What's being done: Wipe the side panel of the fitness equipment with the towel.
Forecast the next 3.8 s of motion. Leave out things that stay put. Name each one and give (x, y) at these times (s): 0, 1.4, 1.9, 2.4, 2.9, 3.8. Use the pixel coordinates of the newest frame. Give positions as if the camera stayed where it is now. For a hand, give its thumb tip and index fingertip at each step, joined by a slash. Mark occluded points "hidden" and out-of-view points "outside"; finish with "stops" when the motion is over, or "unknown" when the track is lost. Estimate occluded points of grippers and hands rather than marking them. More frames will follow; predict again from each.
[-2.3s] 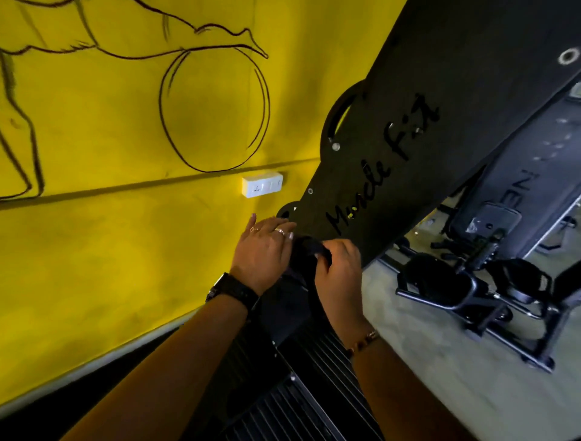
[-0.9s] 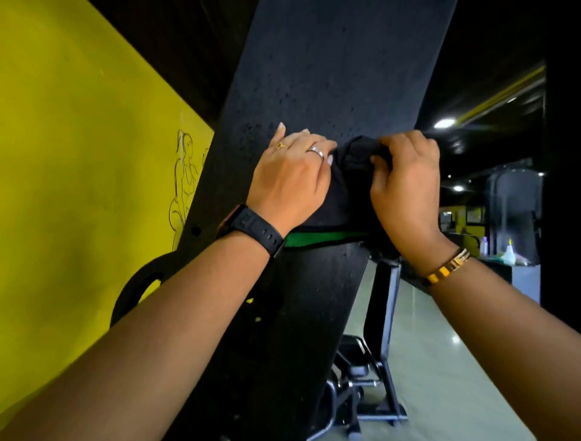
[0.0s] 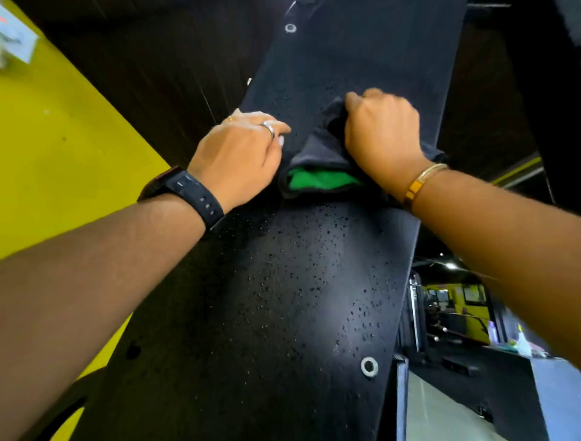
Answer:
dark gray towel with green lining: (329, 159) (268, 87) (281, 79) (396, 85) (274, 137) (370, 197)
left hand: (278, 134)/(283, 126) (245, 130)/(234, 88) (259, 141)/(252, 88) (272, 141)/(261, 94) (226, 68)/(240, 71) (300, 170)/(322, 133)
right hand: (357, 106)/(356, 100) (258, 97)/(253, 52) (276, 87)/(272, 44) (389, 85)/(409, 47) (258, 139)/(265, 73) (358, 204)/(360, 149)

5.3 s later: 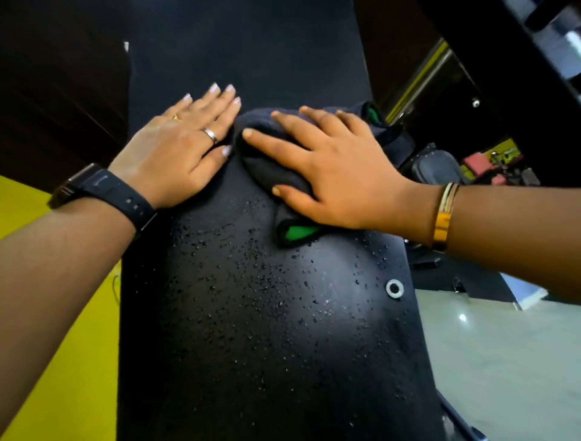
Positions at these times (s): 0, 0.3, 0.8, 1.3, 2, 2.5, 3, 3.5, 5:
dark gray towel with green lining: (290, 168) (324, 135) (296, 178) (244, 184) (191, 261) (345, 163) (341, 196) (311, 253) (332, 143)
left hand: (230, 146)/(234, 98) (230, 145)/(234, 100) (225, 147)/(235, 104) (140, 147)/(166, 112) (153, 147)/(168, 122) (222, 178)/(229, 136) (246, 194)/(244, 147) (245, 195)/(238, 145) (244, 222)/(238, 175)
right hand: (276, 182)/(254, 124) (320, 146)/(290, 91) (280, 194)/(254, 134) (214, 200)/(194, 140) (162, 309)/(113, 263) (334, 163)/(333, 103) (337, 203)/(321, 142) (296, 255)/(283, 195) (327, 154)/(318, 81)

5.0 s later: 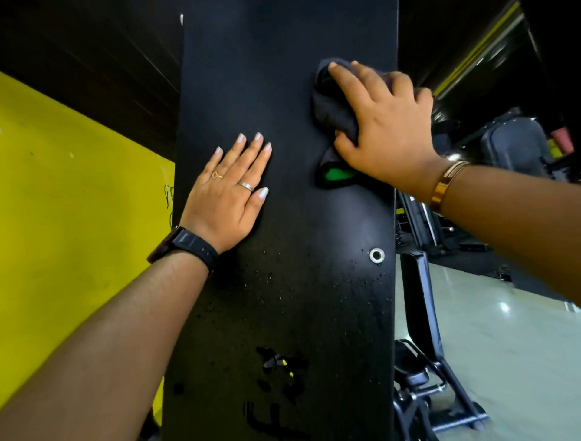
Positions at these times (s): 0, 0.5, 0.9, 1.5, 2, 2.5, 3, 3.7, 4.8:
dark gray towel with green lining: (345, 123) (312, 219) (247, 318) (222, 292) (205, 278) (247, 202) (226, 286) (319, 228) (324, 337)
left hand: (262, 185)/(262, 145) (233, 205)/(252, 170) (230, 205)/(246, 173) (231, 163)/(256, 150) (228, 160)/(258, 148) (214, 140)/(248, 129) (227, 171)/(255, 149) (265, 223)/(267, 181) (279, 241)/(279, 196)
right hand: (339, 132)/(340, 62) (297, 231)/(300, 167) (208, 357)/(184, 317) (193, 324)/(159, 293) (168, 312)/(142, 284) (218, 199)/(207, 164) (184, 310)/(162, 263) (304, 233)/(306, 178) (300, 337)/(311, 289)

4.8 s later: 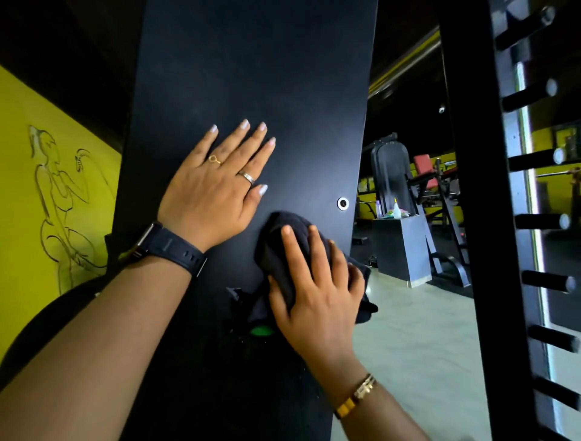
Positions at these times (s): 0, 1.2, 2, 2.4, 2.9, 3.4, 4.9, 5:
dark gray towel with green lining: (300, 271) (299, 257) (312, 284) (297, 260) (309, 267) (328, 299) (284, 327) (295, 344)
left hand: (260, 178)/(264, 132) (261, 189)/(265, 142) (260, 189)/(264, 143) (260, 189)/(265, 144) (260, 189)/(265, 144) (259, 189)/(266, 145) (262, 213)/(271, 171) (262, 215)/(270, 173)
right hand: (274, 273)/(290, 227) (271, 251)/(285, 206) (294, 276)/(310, 235) (274, 247)/(301, 204) (294, 243)/(317, 210) (306, 283)/(321, 247) (249, 323)/(257, 277) (258, 344)/(259, 299)

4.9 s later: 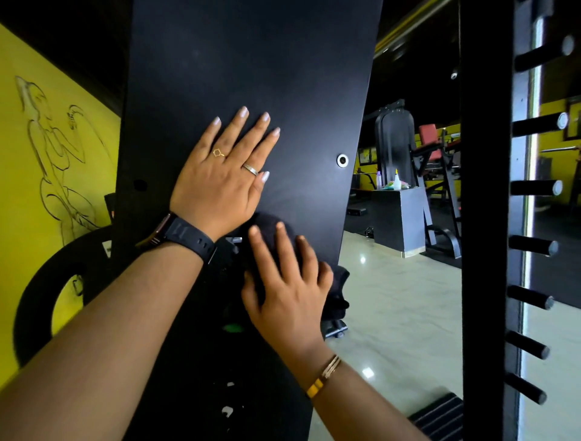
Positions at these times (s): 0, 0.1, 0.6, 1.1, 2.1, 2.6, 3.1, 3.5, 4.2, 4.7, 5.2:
dark gray towel with green lining: (281, 273) (292, 289) (313, 195) (316, 186) (223, 282) (208, 218) (205, 226) (188, 276) (262, 228) (281, 203) (297, 268)
left hand: (263, 166)/(272, 123) (262, 168)/(272, 125) (263, 170)/(272, 126) (263, 170)/(271, 128) (207, 155)/(238, 137) (211, 118)/(243, 103) (208, 123)/(242, 104) (208, 121)/(237, 105) (180, 146)/(202, 113) (170, 178)/(186, 138) (182, 236)/(196, 196)
right hand: (249, 269)/(257, 227) (257, 288)/(259, 248) (293, 180)/(303, 135) (303, 176)/(328, 133) (177, 309)/(144, 266) (162, 213)/(153, 164) (153, 217)/(141, 175) (138, 298)/(109, 260) (223, 217)/(219, 174) (262, 186)/(289, 143) (278, 262)/(303, 219)

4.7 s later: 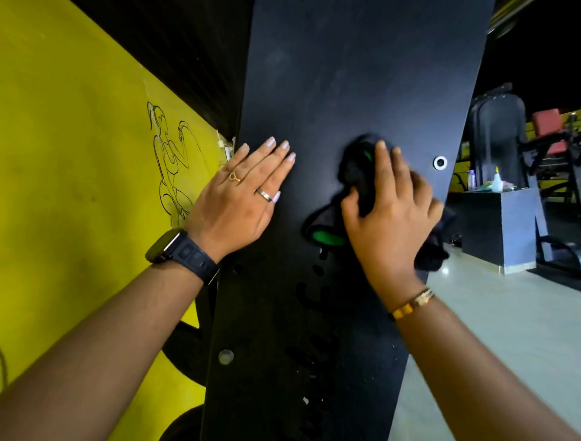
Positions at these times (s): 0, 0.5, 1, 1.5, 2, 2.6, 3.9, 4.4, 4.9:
dark gray towel with green lining: (370, 207) (384, 273) (300, 346) (281, 322) (326, 326) (350, 342) (354, 301) (377, 275) (383, 282)
left hand: (272, 183)/(286, 148) (277, 234)/(291, 199) (280, 232)/(297, 202) (277, 225)/(296, 203) (280, 244)/(294, 212) (293, 271)/(297, 235) (292, 272)/(296, 238) stops
right hand: (352, 191)/(382, 147) (364, 265)/(392, 224) (262, 373)/(256, 318) (237, 334)/(232, 287) (299, 334)/(297, 287) (311, 348)/(318, 309) (325, 288)/(348, 250) (359, 256)/(389, 221) (363, 268)/(382, 230)

